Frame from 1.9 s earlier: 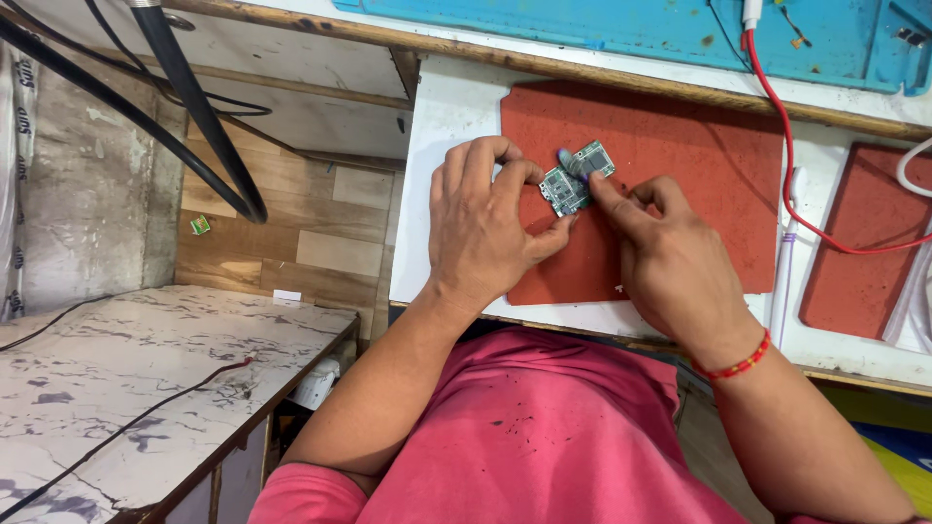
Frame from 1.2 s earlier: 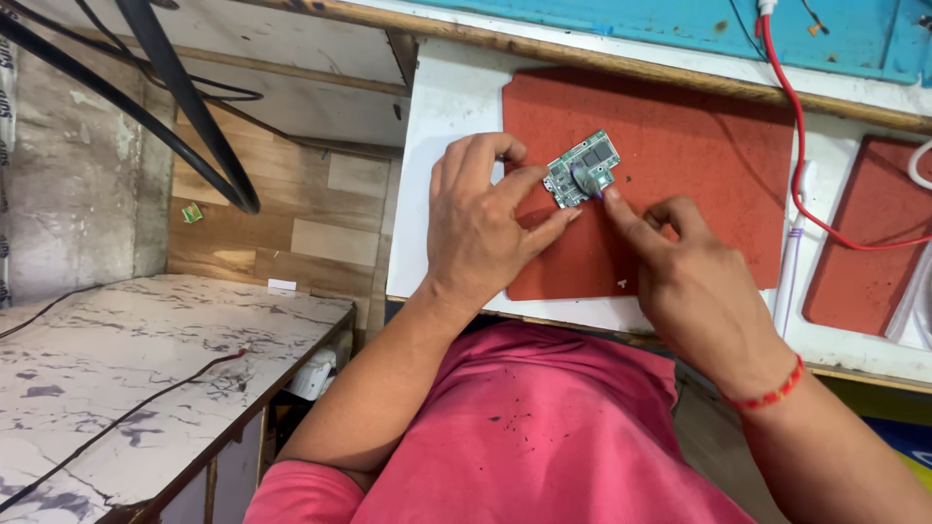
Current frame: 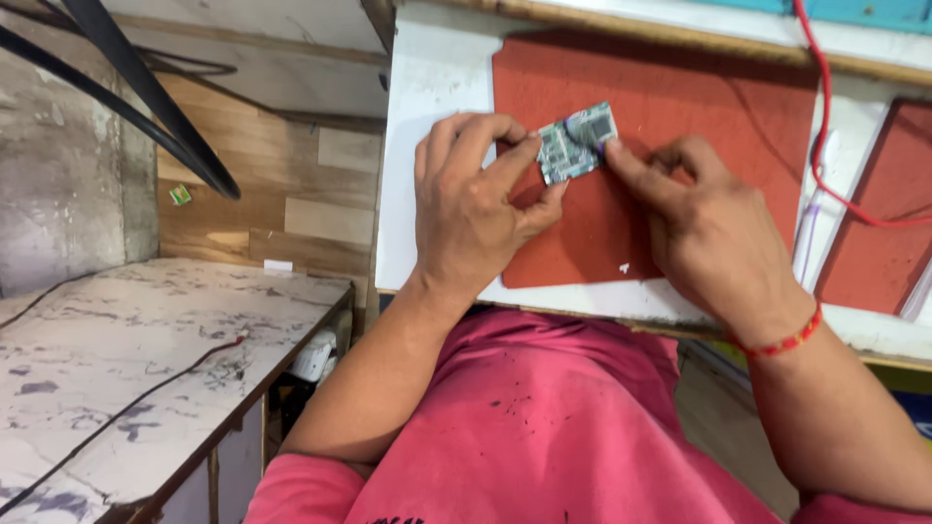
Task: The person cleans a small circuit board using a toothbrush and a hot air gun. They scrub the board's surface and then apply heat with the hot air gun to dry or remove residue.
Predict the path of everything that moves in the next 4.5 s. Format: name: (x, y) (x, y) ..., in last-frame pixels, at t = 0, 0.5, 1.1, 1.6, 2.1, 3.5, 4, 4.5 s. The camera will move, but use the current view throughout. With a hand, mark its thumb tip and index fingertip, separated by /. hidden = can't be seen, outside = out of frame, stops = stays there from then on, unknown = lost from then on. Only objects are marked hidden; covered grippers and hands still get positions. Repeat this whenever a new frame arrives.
small green circuit board: (577, 143) (576, 146) (570, 155) (577, 158) (576, 169) (589, 189) (582, 154) (578, 149)
purple and teal toothbrush: (600, 147) (574, 171) (602, 141) (618, 133) (616, 172) (570, 203) (566, 164) (592, 181)
left hand: (552, 190)/(537, 148) (553, 190)/(532, 147) (554, 195)/(532, 148) (558, 201)/(536, 157) (560, 209)/(538, 162) (565, 232)/(535, 192) (560, 202)/(535, 141) (561, 204)/(532, 140)
right hand: (665, 205)/(616, 153) (649, 217)/(599, 169) (641, 197)/(605, 145) (657, 205)/(616, 143) (651, 219)/(626, 151) (633, 240)/(586, 185) (628, 234)/(588, 169) (630, 240)/(599, 166)

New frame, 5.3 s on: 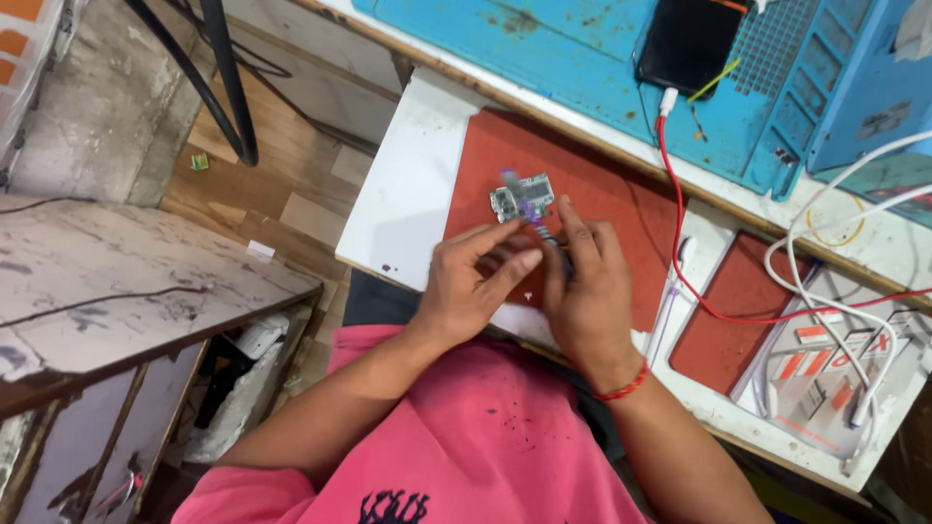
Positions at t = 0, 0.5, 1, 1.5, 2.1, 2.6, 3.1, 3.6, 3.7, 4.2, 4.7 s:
purple and teal toothbrush: (543, 233) (506, 251) (476, 259) (489, 229) (495, 197) (499, 214) (501, 238) (517, 219) (513, 228) (519, 231) (532, 219)
left hand: (529, 260)/(522, 227) (502, 249)/(517, 278) (477, 246)/(507, 238) (451, 241)/(485, 212) (467, 217)/(480, 197) (463, 233)/(484, 206) (471, 251)/(480, 234) (494, 237)/(503, 219) (488, 241)/(498, 227) (491, 247)/(506, 232) (507, 234)/(518, 218)
right hand: (550, 252)/(554, 205) (539, 244)/(544, 199) (557, 200)/(544, 195) (537, 236)/(567, 188) (546, 238)/(556, 196) (549, 228)/(557, 196) (554, 223)/(573, 168) (551, 229)/(569, 183) stops

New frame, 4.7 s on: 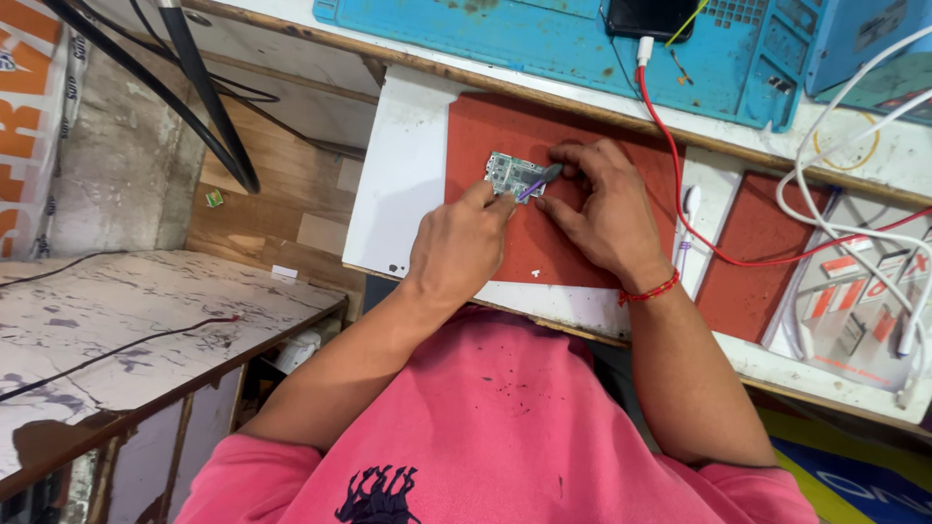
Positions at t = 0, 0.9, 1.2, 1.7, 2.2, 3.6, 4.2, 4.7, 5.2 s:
purple and teal toothbrush: (523, 195) (490, 194) (486, 189) (489, 185) (483, 188) (491, 201) (483, 190) stops
left hand: (501, 213)/(509, 196) (473, 210)/(476, 201) (473, 205)/(476, 193) (480, 203)/(482, 189) (455, 208)/(470, 190) (462, 216)/(482, 199) (460, 208)/(473, 192) (459, 208)/(476, 193) (450, 211)/(471, 196)
right hand: (544, 207)/(552, 156) (548, 202)/(551, 163) (554, 197)/(557, 172) (596, 149)/(594, 167) (508, 224)/(513, 158) (523, 204)/(533, 157) (531, 209)/(530, 163) (533, 204)/(529, 157) (533, 203)/(533, 156)

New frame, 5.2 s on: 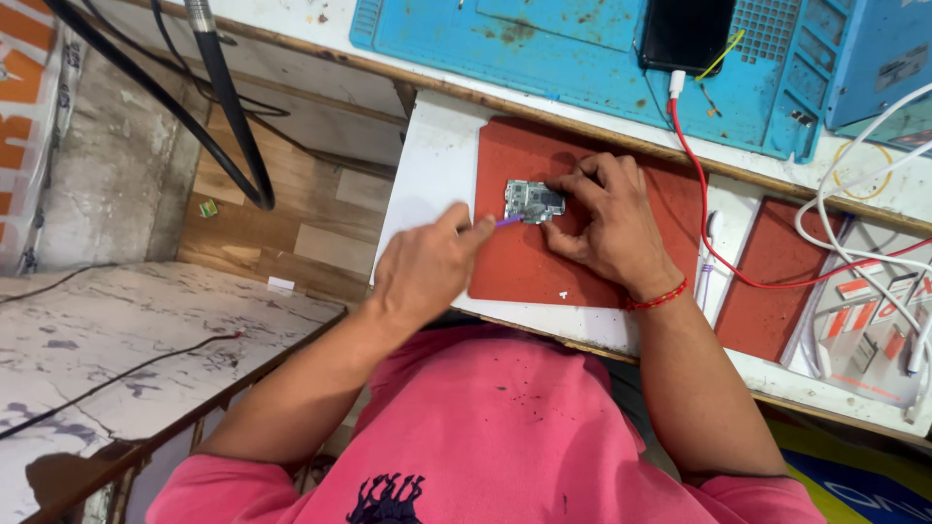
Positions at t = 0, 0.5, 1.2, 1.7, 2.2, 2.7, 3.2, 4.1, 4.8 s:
purple and teal toothbrush: (504, 223) (497, 229) (497, 212) (507, 206) (503, 196) (503, 207) (494, 227) (598, 218) (536, 207)
left hand: (470, 237)/(490, 222) (469, 238)/(485, 225) (477, 225)/(487, 214) (482, 228)/(499, 207) (484, 218)/(492, 197) (471, 235)/(486, 207) (467, 250)/(477, 230) (523, 241)/(515, 216) (522, 236)/(510, 192)
right hand: (551, 229)/(553, 184) (552, 231)/(553, 187) (553, 229)/(553, 187) (552, 226)/(553, 182) (551, 226)/(554, 185) (548, 230)/(552, 190) (548, 232)/(555, 192) (593, 219)/(577, 208) (574, 256)/(547, 201)

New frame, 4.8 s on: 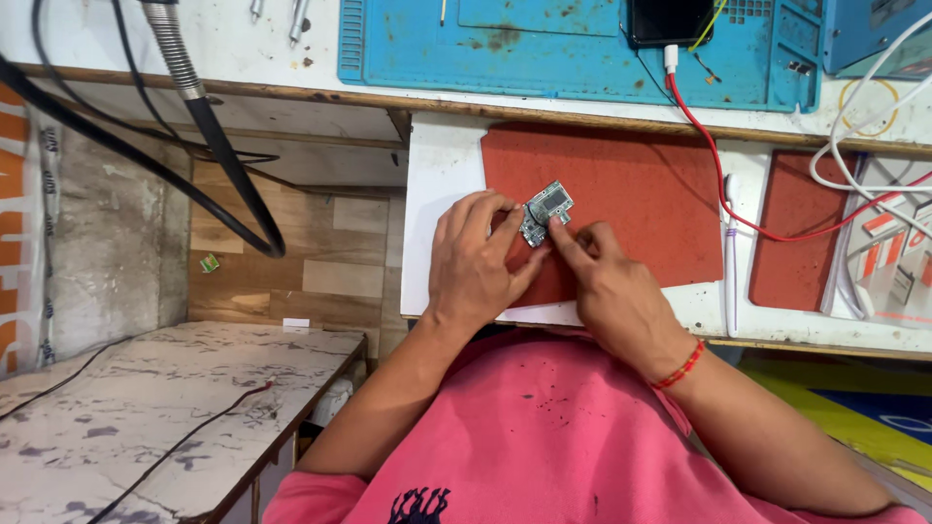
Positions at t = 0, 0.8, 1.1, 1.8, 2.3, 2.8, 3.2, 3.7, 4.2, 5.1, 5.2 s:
small green circuit board: (545, 211) (543, 216) (543, 221) (540, 225) (541, 226) (539, 226) (541, 227) (541, 227) (541, 227) (536, 238) (536, 236)
purple and teal toothbrush: (546, 220) (573, 197) (557, 229) (563, 228) (567, 205) (556, 201) (566, 228) (687, 223) (665, 197) stops
black hot air gun with hose: hidden hidden hidden hidden hidden hidden hidden outside (515, 265) (420, 262) (410, 253)
left hand: (538, 252)/(520, 212) (534, 251)/(516, 217) (536, 253)/(516, 224) (534, 255)/(510, 222) (535, 260)/(511, 221) (530, 257)/(511, 221) (537, 270)/(508, 224) outside (489, 286)/(458, 258) (457, 238)/(466, 237) (449, 225)/(459, 228)
right hand: (592, 261)/(556, 213) (605, 261)/(572, 209) (602, 271)/(567, 225) (603, 264)/(568, 215) (600, 260)/(569, 214) (593, 258)/(554, 213) (616, 277)/(577, 230) (640, 269)/(664, 227) (551, 272)/(572, 222) (573, 252)/(550, 205) (566, 248)/(555, 205)

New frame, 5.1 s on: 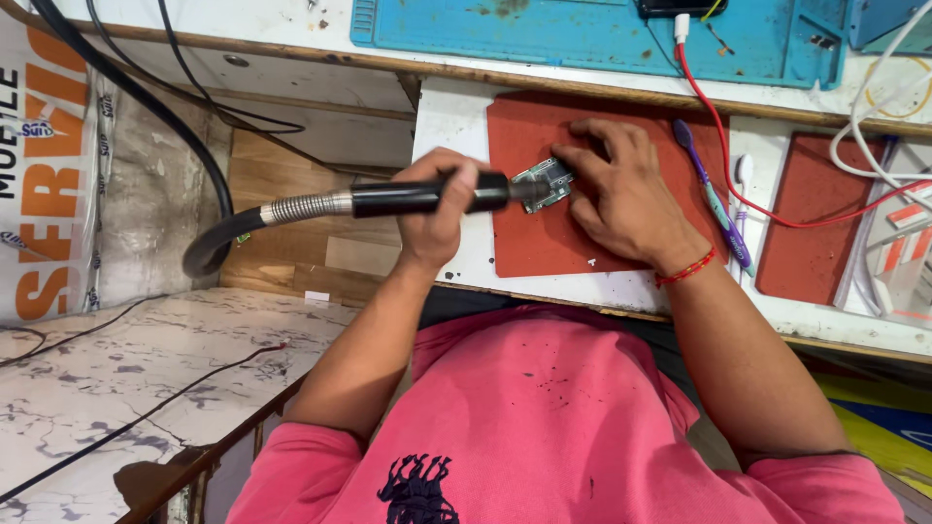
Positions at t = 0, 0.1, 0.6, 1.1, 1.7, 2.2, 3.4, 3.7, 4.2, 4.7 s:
small green circuit board: (545, 183) (545, 180) (551, 163) (544, 165) (548, 173) (537, 167) (541, 164) (543, 169) (545, 168) (541, 158)
left hand: (465, 171)/(475, 174) (458, 160)/(468, 166) (475, 160)/(478, 153) (470, 170)/(472, 158) (479, 174)/(483, 162) (472, 171)/(469, 157) (475, 174)/(476, 167) (477, 174)/(478, 166) (470, 167)/(468, 156) (475, 174)/(476, 166)
right hand: (582, 197)/(560, 148) (575, 194)/(564, 148) (580, 179)/(576, 138) (574, 170)/(552, 136) (576, 175)/(564, 142) (569, 175)/(556, 139) (573, 169)/(561, 138) (574, 172)/(564, 141) (577, 173)/(567, 138) (572, 162)/(558, 128)

